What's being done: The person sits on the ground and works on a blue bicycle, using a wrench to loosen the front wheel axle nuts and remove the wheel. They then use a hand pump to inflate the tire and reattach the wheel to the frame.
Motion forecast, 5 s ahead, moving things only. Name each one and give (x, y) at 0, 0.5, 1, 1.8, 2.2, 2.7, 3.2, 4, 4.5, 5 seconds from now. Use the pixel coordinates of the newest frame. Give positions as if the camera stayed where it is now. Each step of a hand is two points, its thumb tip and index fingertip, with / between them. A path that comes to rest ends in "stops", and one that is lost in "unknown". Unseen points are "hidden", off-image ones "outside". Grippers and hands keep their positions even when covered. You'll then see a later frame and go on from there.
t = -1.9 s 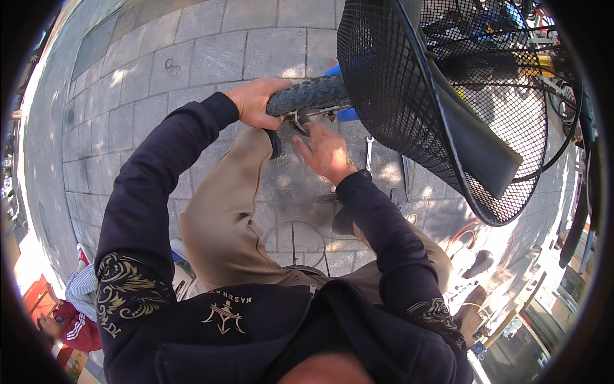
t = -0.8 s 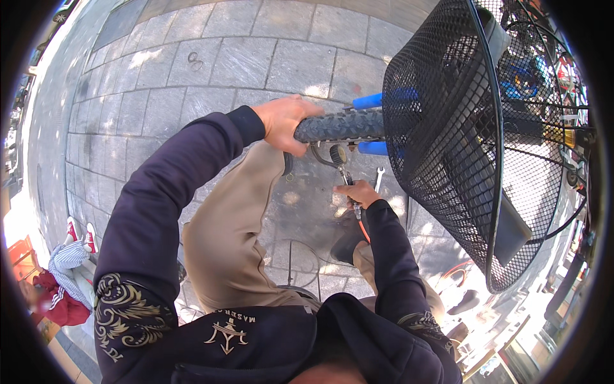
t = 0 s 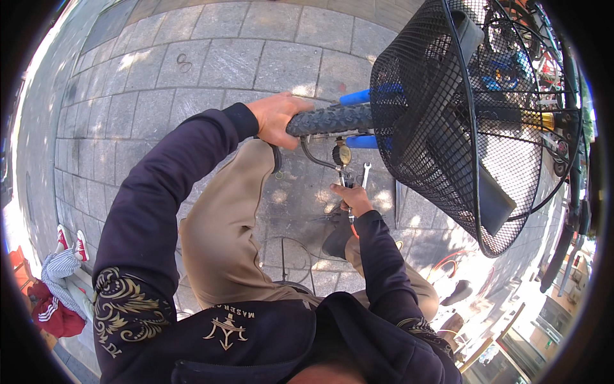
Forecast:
blue and black bicycle with mesh basket: (441, 117) (440, 115) (434, 113) (433, 106) (425, 97) (403, 95) (402, 99) (377, 87) (387, 69) (390, 72)
tire inflator with gauge and orange hose: (344, 173) (348, 175) (354, 182) (359, 182) (363, 188) (347, 183) (367, 216) stops
left hand: (293, 140)/(303, 123) (293, 139)/(302, 123) (293, 139)/(309, 120) (297, 135)/(298, 107) (297, 131)/(297, 106) (284, 133)/(286, 112) (286, 133)/(289, 116) (279, 129)/(282, 113) (278, 126)/(279, 109) (276, 129)/(282, 114)
right hand: (333, 186)/(339, 192) (335, 187)/(345, 193) (338, 187)/(349, 195) (342, 187)/(351, 195) (341, 187)/(351, 193) (319, 171)/(327, 165) (302, 137)/(293, 138) (289, 135)/(292, 143) (291, 130)/(289, 132) (296, 143)/(292, 142)

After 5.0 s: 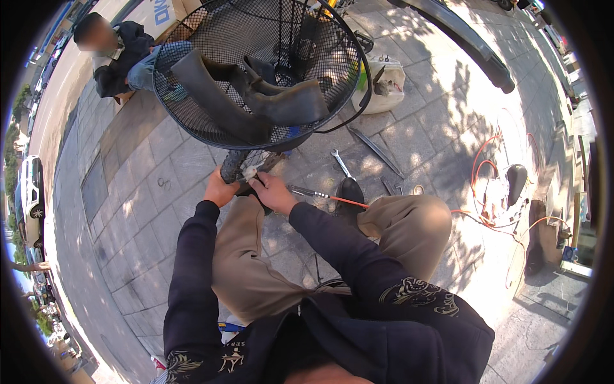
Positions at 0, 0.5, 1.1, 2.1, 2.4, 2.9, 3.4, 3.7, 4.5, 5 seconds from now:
blue and black bicycle with mesh basket: (273, 82) (280, 88) (310, 88) (305, 87) (309, 84) (303, 88) (298, 92) (290, 92) (270, 106) (255, 102)
left hand: (236, 182)/(234, 170) (240, 181)/(238, 169) (236, 191)/(234, 177) (240, 183)/(238, 164) (241, 182)/(240, 166) (242, 185)/(238, 169) (235, 184)/(232, 170) (232, 186)/(228, 174) (235, 161)/(225, 149) (231, 160)/(220, 143)
right hand: (252, 181)/(254, 182) (378, 93)/(385, 98) (384, 61)/(387, 65) (388, 61)/(392, 65) (392, 63)/(396, 68) (396, 60)/(401, 64) (395, 65)/(399, 68) (405, 69)/(409, 72) (343, 130)/(343, 132) (250, 150)/(246, 154)

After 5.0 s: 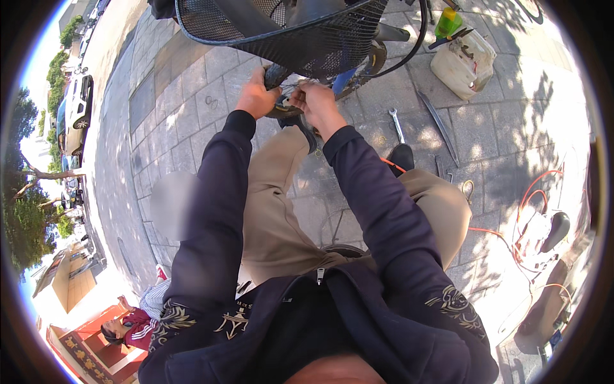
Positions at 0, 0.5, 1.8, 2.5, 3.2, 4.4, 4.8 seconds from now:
blue and black bicycle with mesh basket: (317, 34) (316, 44) (308, 43) (311, 39) stops
right hand: (302, 82)/(297, 85) (298, 78)/(295, 78) (288, 75)/(289, 80) stops

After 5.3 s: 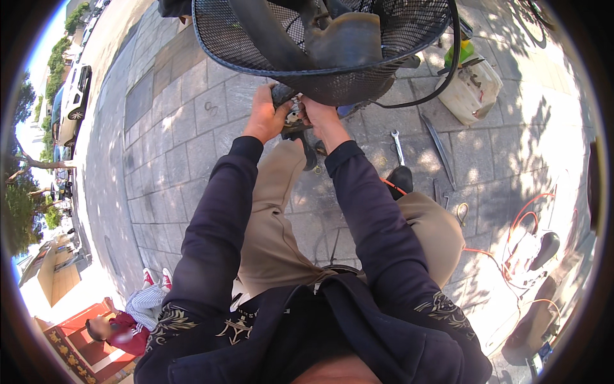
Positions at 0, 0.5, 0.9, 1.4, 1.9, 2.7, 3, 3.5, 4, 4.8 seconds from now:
blue and black bicycle with mesh basket: (336, 46) (343, 44) (345, 34) (350, 21) (350, 31) (344, 30) (350, 30) (376, 44) (380, 48) (366, 60)
left hand: (290, 103)/(280, 86) (289, 103)/(280, 86) (280, 112)/(279, 88) (278, 117)/(272, 99) (276, 114)/(276, 100) (283, 105)/(283, 100) (289, 87)/(291, 81) (301, 82)/(303, 75) (305, 78)/(307, 68) (294, 84)/(295, 74)
right hand: (301, 90)/(300, 99) (303, 94)/(301, 98) (303, 96)/(302, 101) (300, 95)/(301, 103) (301, 96)/(301, 106) (303, 95)/(301, 103) (304, 98)/(302, 106) (316, 101)/(315, 105) (315, 98)/(313, 104) (319, 105)/(316, 108)

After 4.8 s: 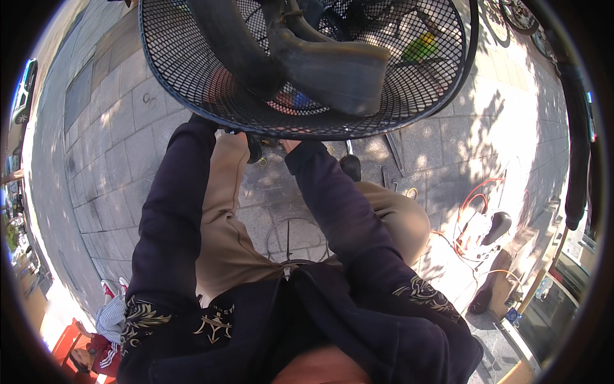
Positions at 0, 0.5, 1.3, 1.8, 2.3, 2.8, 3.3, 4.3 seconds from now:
blue and black bicycle with mesh basket: (317, 48) (262, 52) (269, 44) (285, 24) (258, 26) (241, 30) (250, 33) (232, 38)
left hand: (237, 74)/(238, 63) (222, 77)/(223, 67) (214, 87)/(216, 75) (207, 90)/(210, 79) (178, 124)/(183, 114) (175, 130)/(180, 119) (183, 126)/(187, 115) (184, 134)/(185, 122)
right hand: (264, 97)/(260, 100) (249, 89)/(247, 95) (249, 95)/(246, 99) (337, 143)/(338, 142) (458, 74)/(455, 74) (442, 64)/(441, 65) (453, 70)/(451, 74) (446, 69)/(444, 69)

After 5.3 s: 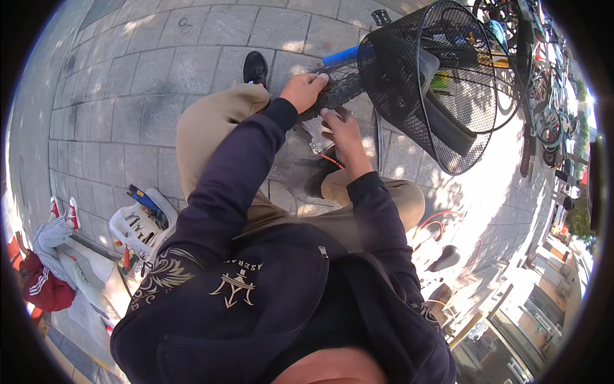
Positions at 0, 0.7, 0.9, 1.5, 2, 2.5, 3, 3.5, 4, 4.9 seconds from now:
blue and black bicycle with mesh basket: (422, 82) (427, 67) (428, 62) (424, 56) (416, 58) (412, 58) (412, 64) (409, 68) (407, 72) (395, 46)
left hand: (332, 83)/(328, 86) (355, 100)/(355, 111) (361, 95)/(361, 105) (356, 89)/(355, 100) (347, 81)/(347, 94) (343, 79)/(346, 91) (340, 84)/(344, 88) (342, 89)/(343, 93) (337, 72)/(341, 76) (294, 123)/(300, 124)
right hand: (320, 112)/(329, 105) (348, 129)/(350, 132) (338, 133)/(342, 134) (347, 134)/(350, 134) (364, 81)/(376, 87) (362, 70)/(376, 75) (343, 89)/(363, 100) (350, 88)/(363, 95) (353, 81)/(369, 79) (333, 96)/(339, 99)

